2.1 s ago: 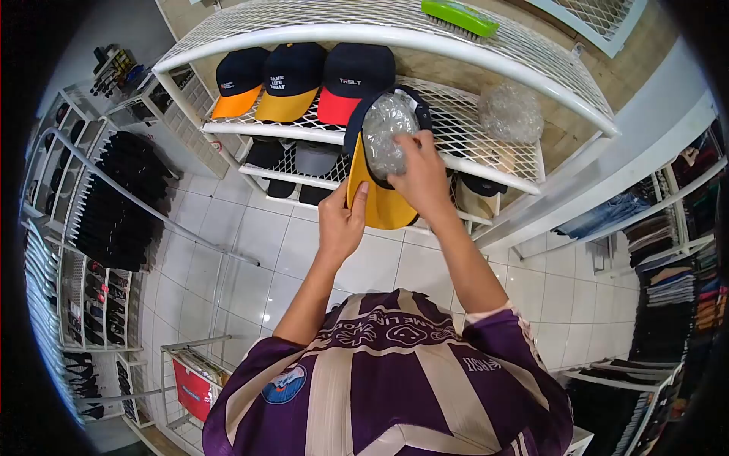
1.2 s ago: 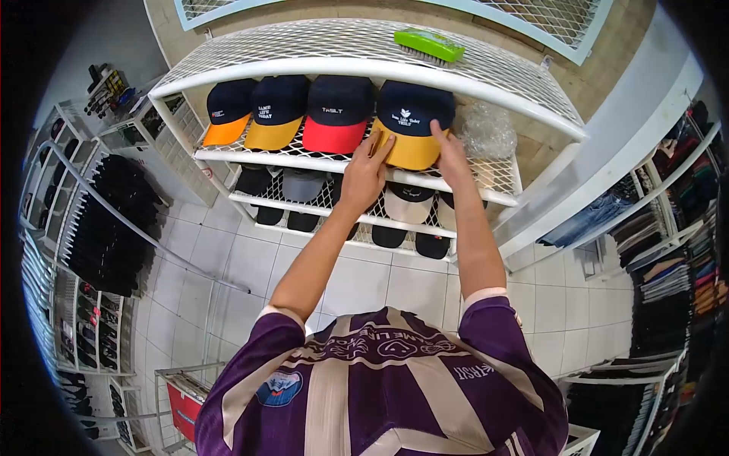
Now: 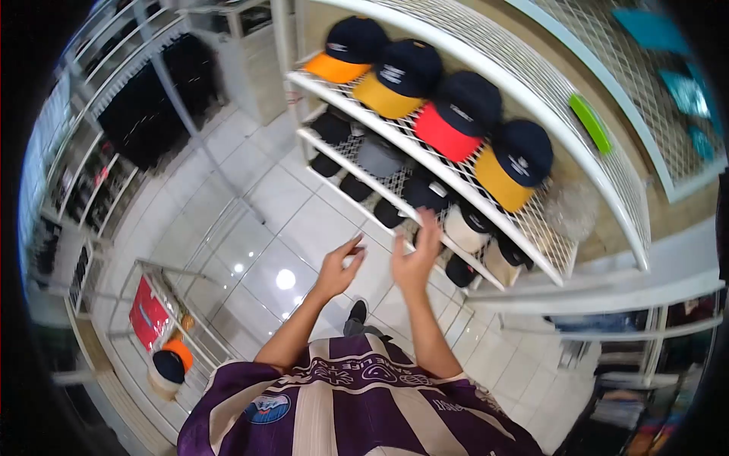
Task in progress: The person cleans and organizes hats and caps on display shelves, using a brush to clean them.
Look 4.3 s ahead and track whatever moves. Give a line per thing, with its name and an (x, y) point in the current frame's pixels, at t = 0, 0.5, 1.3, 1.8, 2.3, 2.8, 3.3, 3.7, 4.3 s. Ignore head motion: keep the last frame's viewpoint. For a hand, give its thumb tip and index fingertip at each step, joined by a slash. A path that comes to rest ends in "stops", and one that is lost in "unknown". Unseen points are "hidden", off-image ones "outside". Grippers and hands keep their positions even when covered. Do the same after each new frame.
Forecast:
navy cap with orange brim: (173, 360) (173, 360) (172, 356) (180, 326) (207, 300) (398, 224) (489, 219) (353, 243) (206, 283)
green cleaning brush: (590, 123) (590, 123) (590, 123) (590, 123) (590, 123) (590, 123) (586, 114) (345, 203) (181, 227)
left hand: (363, 255)/(360, 236) (188, 361)/(187, 358) (170, 369)/(161, 375) (168, 360)/(168, 349) (160, 313)/(170, 300) (342, 196)/(372, 198) (473, 179)/(489, 189) (303, 199)/(339, 214) (135, 264)/(178, 261)
right hand: (399, 232)/(420, 210) (195, 360)/(185, 352) (190, 371)/(188, 363) (166, 318)/(172, 325) (184, 281)/(188, 282) (445, 210)/(464, 187) (576, 118)/(592, 102) (341, 224)/(340, 175) (184, 243)/(171, 210)

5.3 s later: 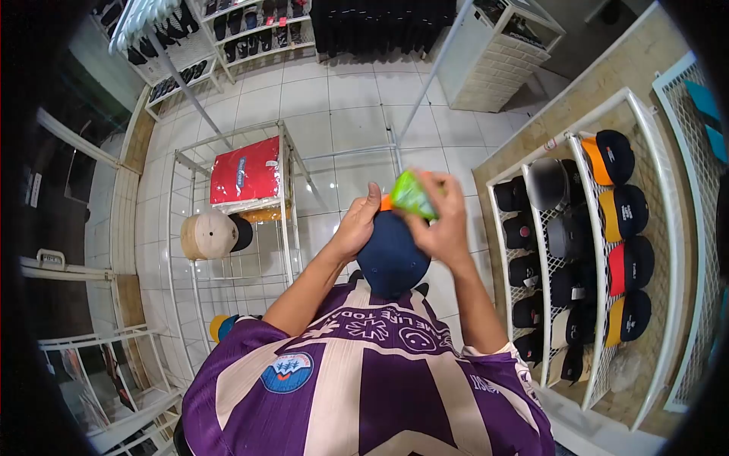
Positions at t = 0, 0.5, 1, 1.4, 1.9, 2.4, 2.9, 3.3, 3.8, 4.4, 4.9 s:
navy cap with orange brim: (393, 245) (389, 247) (388, 228) (381, 231) (388, 220) (397, 244) (397, 243) (392, 246) (396, 249) (393, 235) (396, 240)
green cleaning brush: (415, 196) (407, 213) (429, 195) (411, 207) (451, 187) (414, 201) (421, 181) (409, 217) (405, 209) (423, 197) (433, 189)
left hand: (374, 184)/(403, 211) (378, 201)/(395, 212) (364, 197)/(387, 204) (355, 199)/(379, 201) (348, 193)/(372, 190) (385, 215)/(393, 208) (385, 235)/(388, 212) (379, 224)/(383, 207) (386, 238)/(388, 207) (385, 223)/(383, 191) (385, 223)/(390, 206)
right hand: (403, 209)/(417, 168) (399, 226)/(411, 188) (411, 202)/(433, 172) (398, 214)/(420, 179) (440, 187)/(454, 169) (403, 216)/(410, 177) (407, 196)/(418, 158) (401, 231)/(396, 193) (396, 225)/(397, 185) (411, 212)/(424, 173) (420, 199)/(434, 165)

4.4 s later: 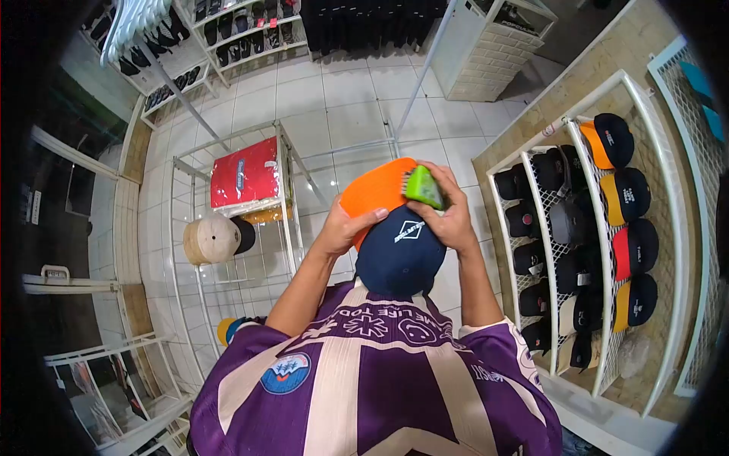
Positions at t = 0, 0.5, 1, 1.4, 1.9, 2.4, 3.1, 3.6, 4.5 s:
navy cap with orange brim: (394, 228) (397, 232) (395, 229) (383, 229) (383, 232) (362, 230) (401, 283) (442, 283) (502, 216)
green cleaning brush: (423, 188) (432, 180) (420, 172) (416, 186) (428, 191) (388, 210) (418, 238) (463, 246) (537, 207)
left hand: (385, 216)/(382, 184) (386, 215)/(389, 199) (359, 185)/(384, 186) (358, 186)/(372, 180) (358, 202)/(368, 184) (356, 208)/(358, 192) (386, 266)/(376, 247) (434, 266)/(425, 248) (487, 230)/(481, 219)
right hand: (411, 204)/(422, 163) (420, 190)/(432, 155) (405, 190)/(416, 150) (404, 199)/(415, 164) (413, 204)/(423, 168) (382, 232)/(375, 188) (420, 251)/(403, 217) (462, 265)/(450, 229) (551, 200)/(523, 180)

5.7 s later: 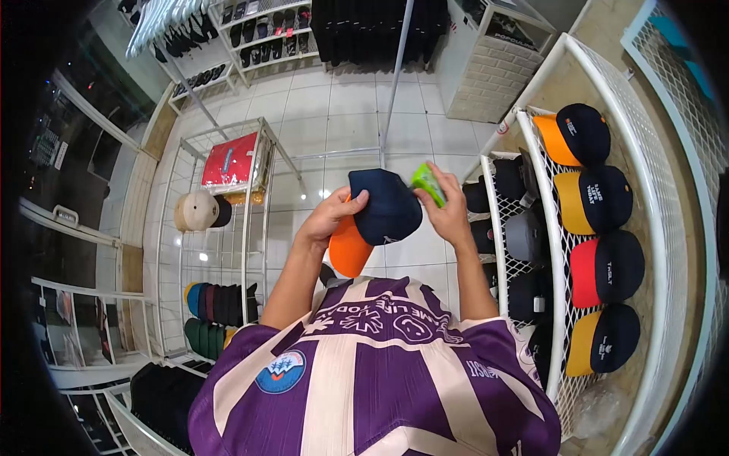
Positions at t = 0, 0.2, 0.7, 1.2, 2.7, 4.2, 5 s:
navy cap with orange brim: (374, 217) (372, 209) (365, 200) (378, 219) (359, 201) (348, 122) (408, 151)
green cleaning brush: (427, 185) (409, 187) (377, 227) (417, 175) (379, 211) (366, 107) (369, 176)
left hand: (366, 193)/(381, 196) (369, 179)/(381, 190) (350, 165)/(368, 181) (368, 183)/(386, 195) (342, 178)/(365, 187) (350, 96)/(365, 107) (413, 126)/(420, 148)
right hand: (415, 190)/(429, 160) (394, 200)/(412, 160) (376, 235)/(366, 206) (407, 174)/(419, 153) (365, 224)/(382, 185) (354, 119)/(371, 90) (357, 180)/(383, 160)

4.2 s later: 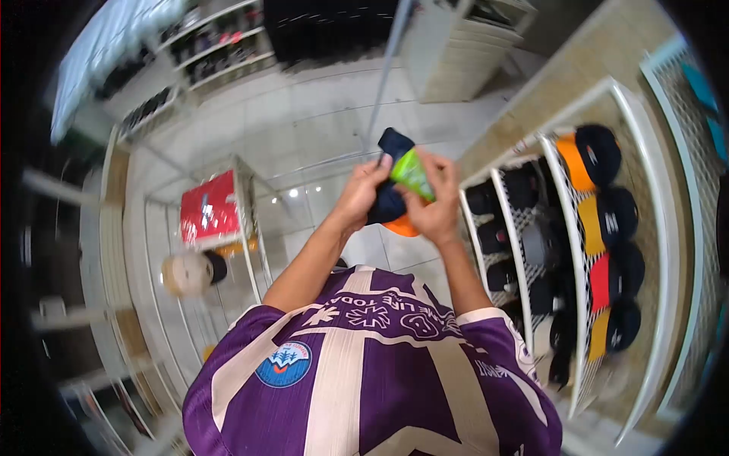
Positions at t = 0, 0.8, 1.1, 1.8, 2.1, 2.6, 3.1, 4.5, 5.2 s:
navy cap with orange brim: (390, 192) (472, 229) (429, 232) (426, 168) (454, 122) (470, 60) (508, 48) outside outside
green cleaning brush: (413, 174) (432, 260) (464, 230) (466, 144) (492, 103) (489, 94) (521, 72) outside outside
left hand: (388, 157)/(405, 168) (476, 201)/(481, 222) (450, 213)/(457, 223) (427, 150)/(437, 157) (448, 109)/(456, 114) (467, 48)/(470, 53) (505, 44)/(506, 46) outside outside
right hand: (399, 189)/(418, 151) (412, 259)/(449, 245) (445, 229)/(488, 215) (457, 143)/(478, 127) (484, 100)/(498, 89) (492, 84)/(484, 81) (515, 68)/(531, 71) outside outside

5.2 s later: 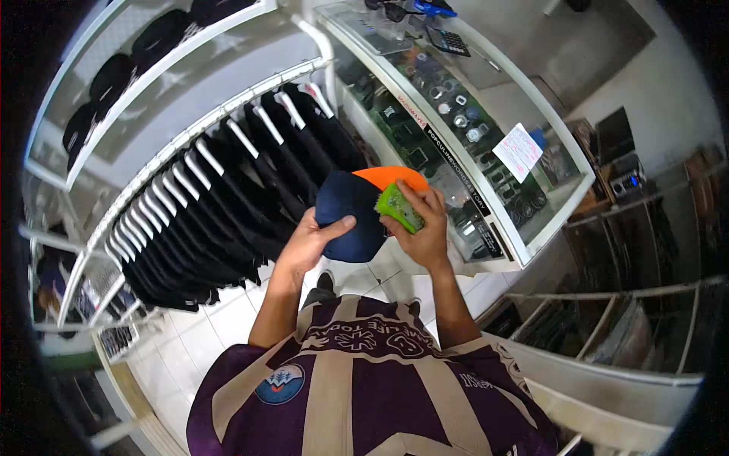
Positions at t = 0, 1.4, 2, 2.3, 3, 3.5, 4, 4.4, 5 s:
navy cap with orange brim: (359, 210) (331, 215) (349, 188) (353, 179) (355, 184) (336, 213) (335, 214) (333, 209) (356, 208)
green cleaning brush: (399, 207) (346, 191) (355, 203) (354, 208) (357, 214) (354, 174) (358, 197) (364, 205) (384, 256)
left hand: (351, 218)/(353, 207) (336, 223)/(342, 218) (341, 176)/(350, 196) (333, 165)/(350, 184) (333, 175)/(350, 187) (336, 209)/(340, 218) (331, 201)/(340, 209) (326, 187)/(341, 192) (324, 181)/(347, 182)
right hand: (389, 217)/(399, 183) (331, 205)/(349, 168) (342, 217)/(357, 181) (331, 226)/(347, 193) (343, 221)/(372, 188) (343, 183)/(366, 148) (346, 199)/(381, 169) (351, 209)/(384, 181) (369, 261)/(400, 243)

